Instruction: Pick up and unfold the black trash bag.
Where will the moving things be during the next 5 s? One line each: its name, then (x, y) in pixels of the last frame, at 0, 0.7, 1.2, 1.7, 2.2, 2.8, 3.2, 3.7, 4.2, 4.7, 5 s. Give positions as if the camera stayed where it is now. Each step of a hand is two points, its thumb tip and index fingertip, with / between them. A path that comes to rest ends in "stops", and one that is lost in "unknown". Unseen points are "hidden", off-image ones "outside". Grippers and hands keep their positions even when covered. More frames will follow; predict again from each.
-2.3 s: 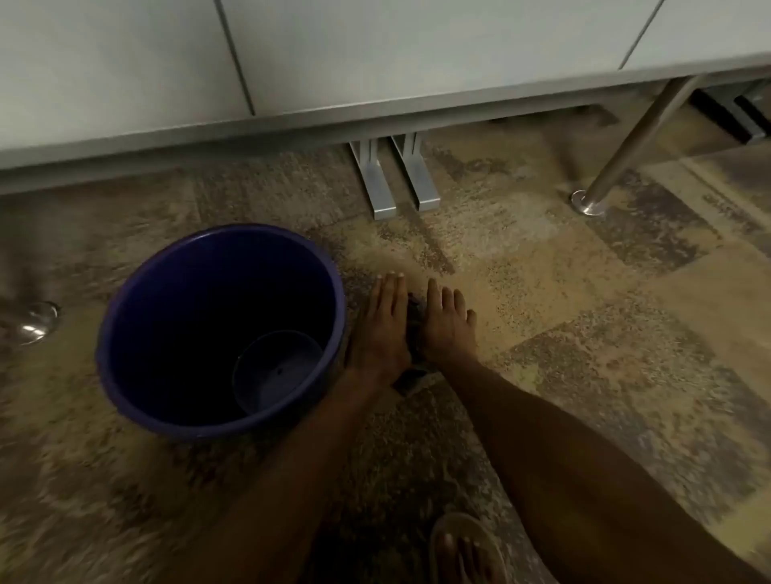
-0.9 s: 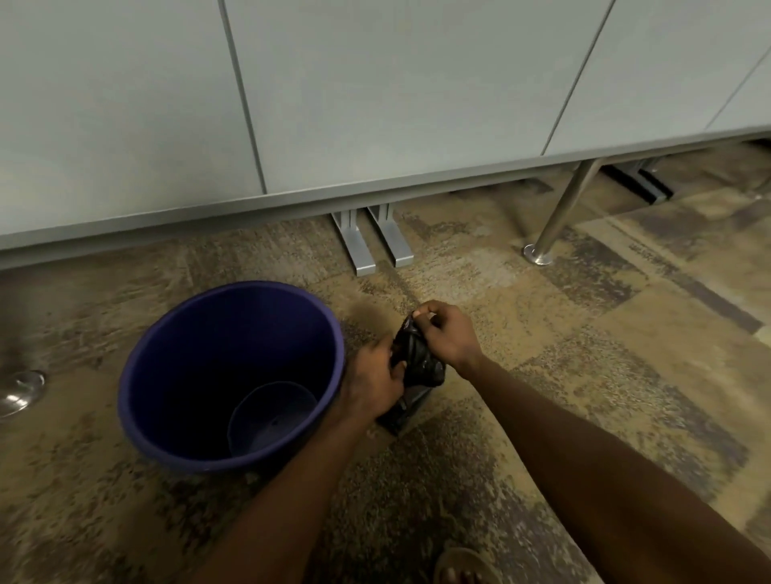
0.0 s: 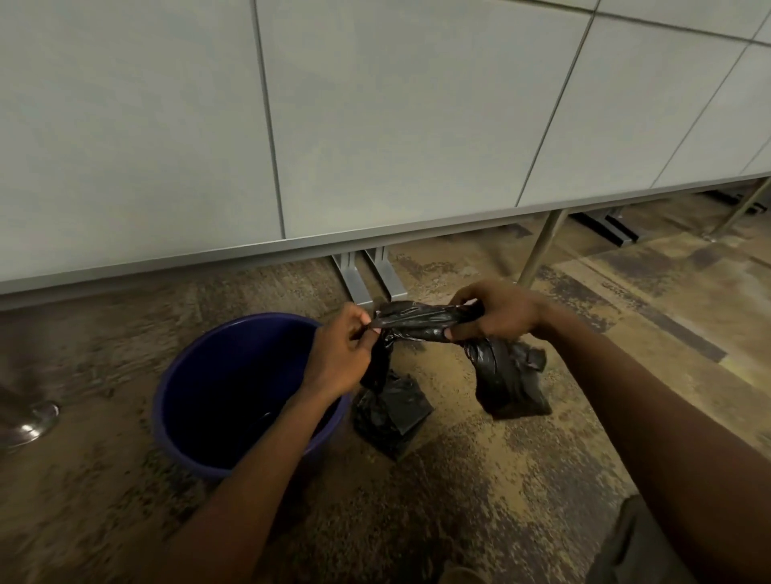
black trash bag: (464, 343) (434, 326) (398, 327) (421, 341) (387, 352) (387, 354) (395, 369) (411, 366) (368, 310) (399, 306) (415, 337)
left hand: (374, 329)/(372, 323) (435, 326)/(422, 300) (385, 273)/(388, 296) (402, 304)/(377, 285) (287, 326)/(286, 282) (276, 287)/(266, 307) (373, 320)/(367, 311) (374, 333)/(374, 328) (298, 356)/(311, 340) (316, 357)/(331, 347) (312, 346)/(327, 325)
right hand: (447, 332)/(449, 318) (429, 269)/(440, 280) (408, 298)/(400, 290) (397, 264)/(389, 289) (461, 241)/(458, 266) (452, 278)/(451, 302) (421, 334)/(416, 340) (399, 320)/(398, 318) (440, 258)/(434, 270) (464, 311)/(446, 317) (485, 267)/(464, 274)

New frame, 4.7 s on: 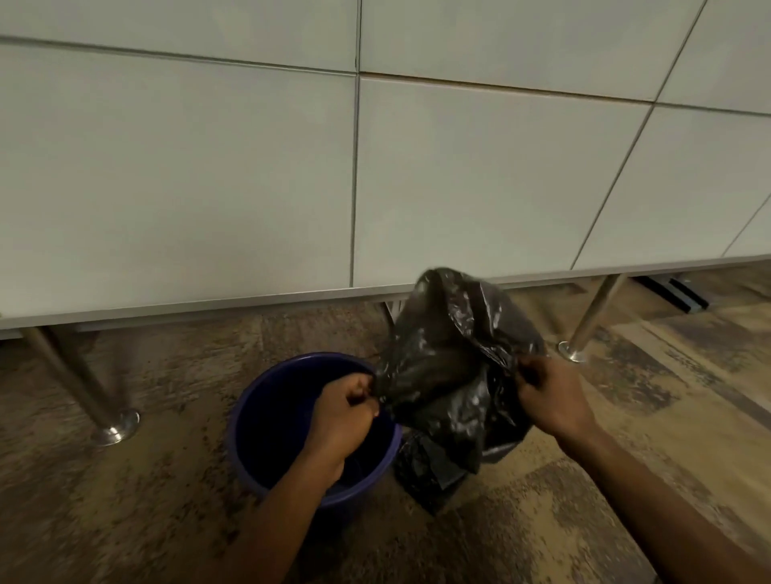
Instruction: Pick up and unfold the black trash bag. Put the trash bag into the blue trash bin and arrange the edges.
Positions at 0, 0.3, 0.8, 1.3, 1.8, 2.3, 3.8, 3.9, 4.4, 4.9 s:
black trash bag: (458, 364) (473, 396) (486, 409) (383, 293) (328, 389) (318, 413) (319, 408) (321, 410) (324, 424) (322, 423)
left hand: (377, 402)/(392, 394) (376, 391)/(390, 374) (391, 361)/(394, 365) (240, 257)/(259, 245) (206, 348)/(223, 351) (202, 397)/(199, 393) (262, 374)/(252, 375) (267, 365)/(246, 342) (289, 401)/(272, 356) (294, 411)/(276, 354)
right hand: (519, 374)/(500, 378) (542, 336)/(522, 341) (542, 294)/(513, 307) (503, 187)/(471, 199) (423, 323)/(403, 332) (406, 355)/(403, 353) (321, 390)/(307, 335) (316, 388)/(307, 339) (325, 389)/(323, 341) (337, 385)/(343, 344)

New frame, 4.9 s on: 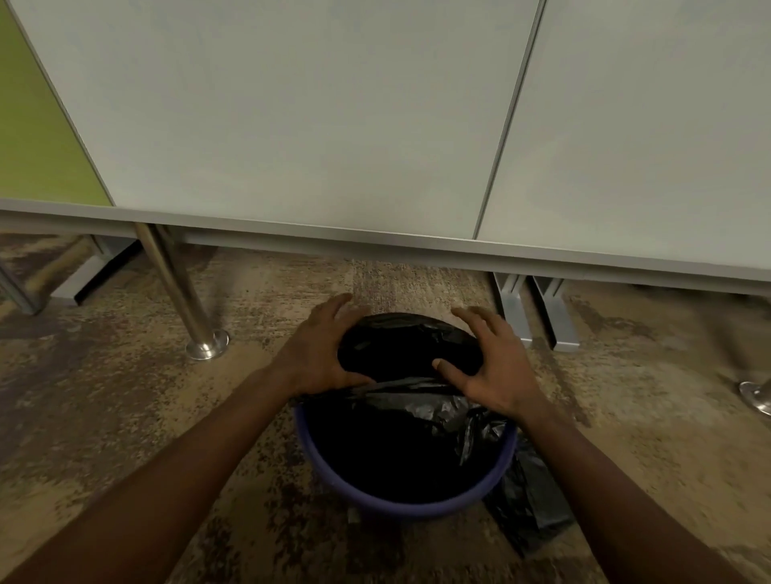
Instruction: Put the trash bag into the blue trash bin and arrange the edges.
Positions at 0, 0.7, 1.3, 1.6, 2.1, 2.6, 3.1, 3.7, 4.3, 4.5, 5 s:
left hand: (376, 379)/(367, 305) (354, 454)/(362, 442) (362, 505)/(376, 463) (359, 509)/(361, 485) (359, 499)/(350, 505) (341, 508)/(356, 499) (332, 473)/(325, 465) (300, 436)/(295, 426) (284, 386)/(280, 361) (335, 364)/(308, 342) (366, 384)/(374, 361)
right hand: (436, 361)/(451, 310) (501, 472)/(486, 454) (509, 485)/(499, 474) (505, 497)/(499, 490) (477, 494)/(473, 488) (477, 506)/(478, 497) (489, 498)/(482, 492) (478, 476)/(505, 466) (497, 463)/(523, 454) (508, 399)/(532, 391) (459, 381)/(476, 339)

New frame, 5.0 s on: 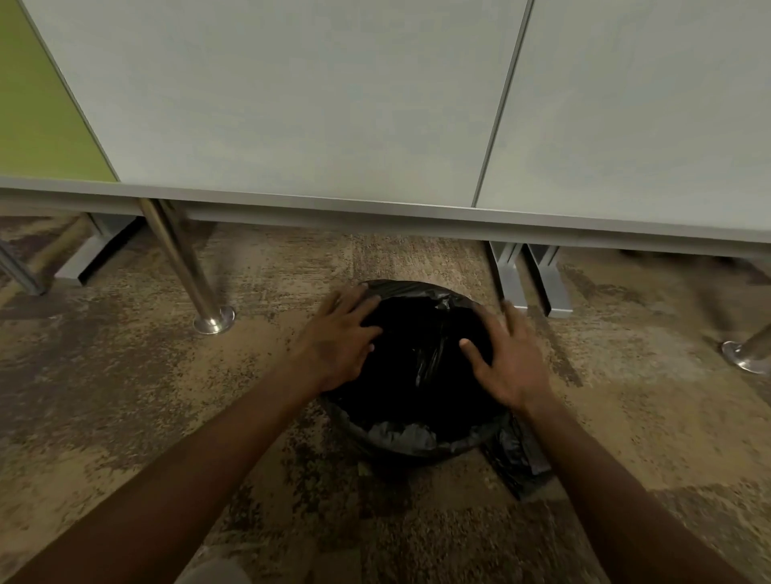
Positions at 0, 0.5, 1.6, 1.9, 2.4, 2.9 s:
blue plastic trash bin: (414, 380) (414, 380) (402, 378) (340, 379) (139, 342) (120, 328)
black trash bag: (416, 367) (411, 366) (406, 364) (343, 356) (135, 316) (115, 308)
left hand: (373, 346)/(380, 326) (449, 426)/(425, 423) (307, 333)/(309, 329) (224, 343)/(232, 328) outside (21, 292)/outside
right hand: (461, 340)/(476, 303) (438, 361)/(427, 312) (507, 350)/(499, 344) (443, 326)/(435, 323) (246, 262)/(244, 271) (201, 273)/(204, 280)

